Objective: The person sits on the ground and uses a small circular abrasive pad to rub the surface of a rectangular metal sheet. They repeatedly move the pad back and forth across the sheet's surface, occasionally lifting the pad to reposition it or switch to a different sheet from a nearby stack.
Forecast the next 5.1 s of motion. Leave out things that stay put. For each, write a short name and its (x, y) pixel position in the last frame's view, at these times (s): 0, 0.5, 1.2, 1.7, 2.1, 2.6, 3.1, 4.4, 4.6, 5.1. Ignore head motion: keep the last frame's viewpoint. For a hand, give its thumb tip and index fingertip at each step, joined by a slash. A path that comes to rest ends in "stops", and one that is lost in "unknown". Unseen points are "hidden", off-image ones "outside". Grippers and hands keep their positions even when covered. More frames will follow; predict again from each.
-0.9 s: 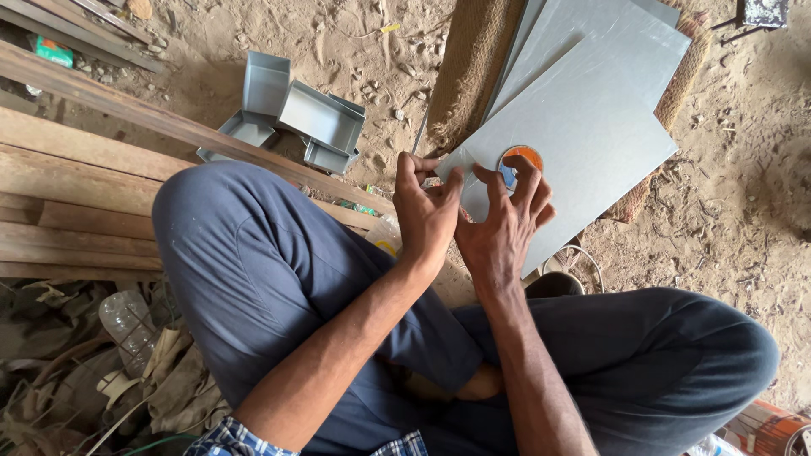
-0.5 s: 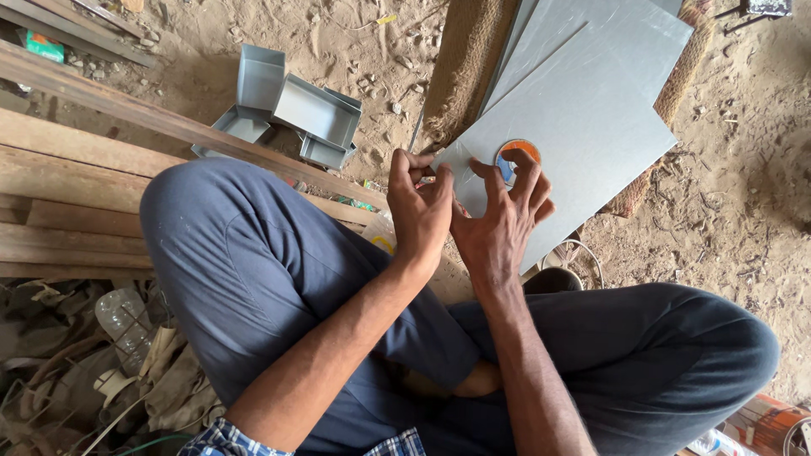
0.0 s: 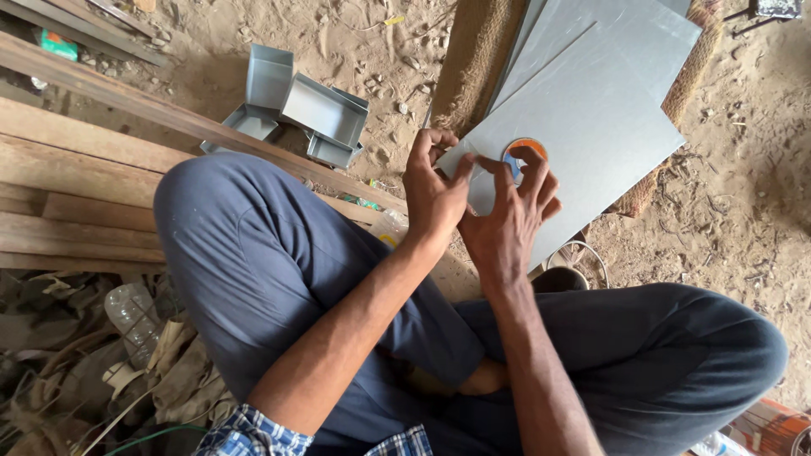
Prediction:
orange and blue abrasive disc: (523, 161) (516, 151) (474, 115) (487, 137) (481, 130) (479, 125) (504, 158) (606, 213) (610, 213) (607, 167)
small square metal piece: (457, 163) (454, 154) (452, 155) (455, 157) (456, 158) (456, 158) (456, 154) (431, 164) (431, 132) (470, 179)
left hand: (473, 153)/(452, 141) (464, 147)/(454, 146) (464, 153)/(465, 167) (464, 151)/(463, 163) (466, 155)/(465, 169) (468, 153)/(467, 168) (467, 149)/(466, 165) (431, 153)/(433, 157) (436, 126)/(434, 128) (465, 188)/(450, 168)
right hand: (458, 201)/(486, 160) (503, 175)/(543, 142) (466, 123)/(473, 102) (479, 142)/(484, 124) (473, 137)/(477, 119) (472, 135)/(474, 120) (493, 159)/(503, 147) (609, 206)/(620, 212) (612, 208)/(622, 212) (605, 196)/(637, 181)

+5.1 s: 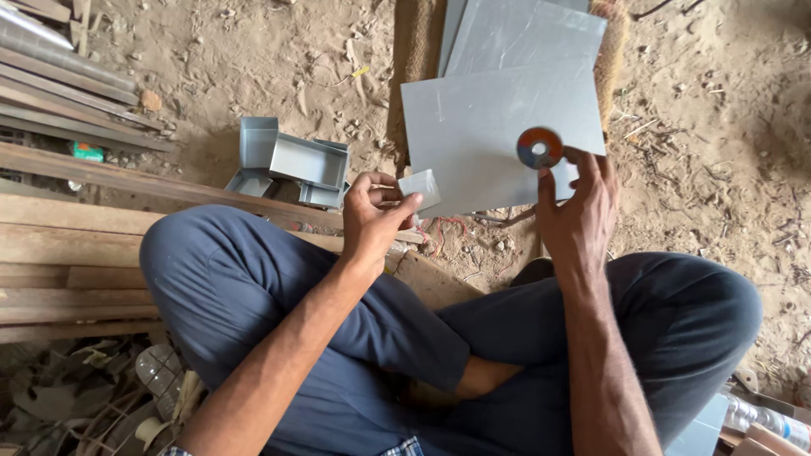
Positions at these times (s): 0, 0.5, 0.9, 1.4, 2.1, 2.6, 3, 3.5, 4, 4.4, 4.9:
orange and blue abrasive disc: (540, 148) (522, 144) stops
left hand: (417, 199)/(401, 185) (414, 195)/(406, 190) (395, 175)/(405, 190) (381, 172)/(401, 187) stops
right hand: (544, 173)/(567, 153) (502, 181)/(523, 146) (434, 225)/(448, 177) (435, 232)/(448, 180) (435, 231)/(443, 185) (430, 230)/(436, 183) (428, 229)/(434, 183) (428, 230)/(434, 182) (435, 230)/(442, 181) stops

